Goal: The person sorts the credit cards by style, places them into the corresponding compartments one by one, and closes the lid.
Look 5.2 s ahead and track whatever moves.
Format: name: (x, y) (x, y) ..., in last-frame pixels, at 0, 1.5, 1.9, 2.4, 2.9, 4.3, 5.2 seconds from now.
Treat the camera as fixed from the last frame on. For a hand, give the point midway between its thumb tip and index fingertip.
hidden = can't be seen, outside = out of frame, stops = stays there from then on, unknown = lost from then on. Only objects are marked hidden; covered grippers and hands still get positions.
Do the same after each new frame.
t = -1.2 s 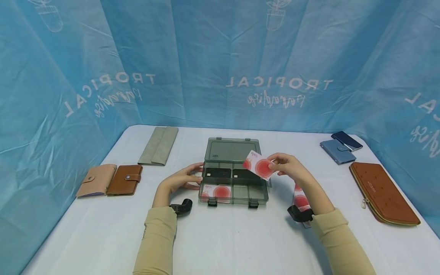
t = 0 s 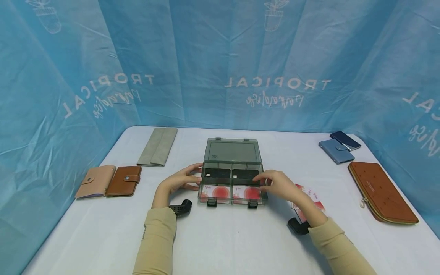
red and white credit card: hidden (298, 184) (299, 180) (283, 169) (240, 179) (216, 192) (216, 192)
right hand: (252, 185) (289, 183) (292, 175) (279, 156) (240, 171) (244, 180) (298, 199)

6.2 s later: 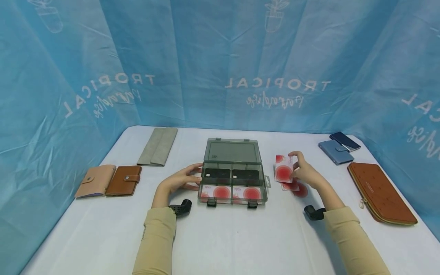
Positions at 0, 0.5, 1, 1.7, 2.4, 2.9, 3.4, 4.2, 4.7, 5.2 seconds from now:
red and white credit card: (283, 169) (262, 167) (247, 187) (246, 192) stops
red and white credit card: (290, 186) (290, 186) (290, 186) (290, 186) (287, 178) (284, 175) (273, 164) (217, 193) stops
right hand: (283, 165) (263, 161) (247, 180) (246, 186) (287, 185) (285, 178) (274, 163) (222, 185) (221, 189) (243, 176)

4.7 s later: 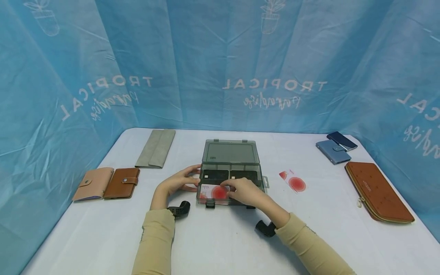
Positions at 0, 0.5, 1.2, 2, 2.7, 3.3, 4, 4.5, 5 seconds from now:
red and white credit card: (293, 181) (293, 181) (292, 181) (288, 178) (247, 187) (246, 193) stops
right hand: (219, 190) (241, 176) (292, 184) (291, 181) (252, 181) (250, 189) (253, 146) (252, 141) (253, 130)

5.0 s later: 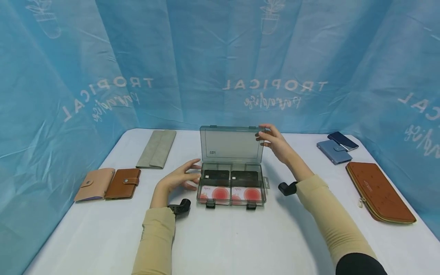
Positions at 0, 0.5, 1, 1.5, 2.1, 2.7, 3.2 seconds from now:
translucent green compartment box with lid: (231, 170) (232, 179) (231, 184) stops
left hand: (196, 165) (204, 154) (211, 198) (211, 202) (211, 202) (217, 195) (216, 192)
right hand: (253, 131) (252, 160) (242, 205) (243, 211) (248, 200) stops

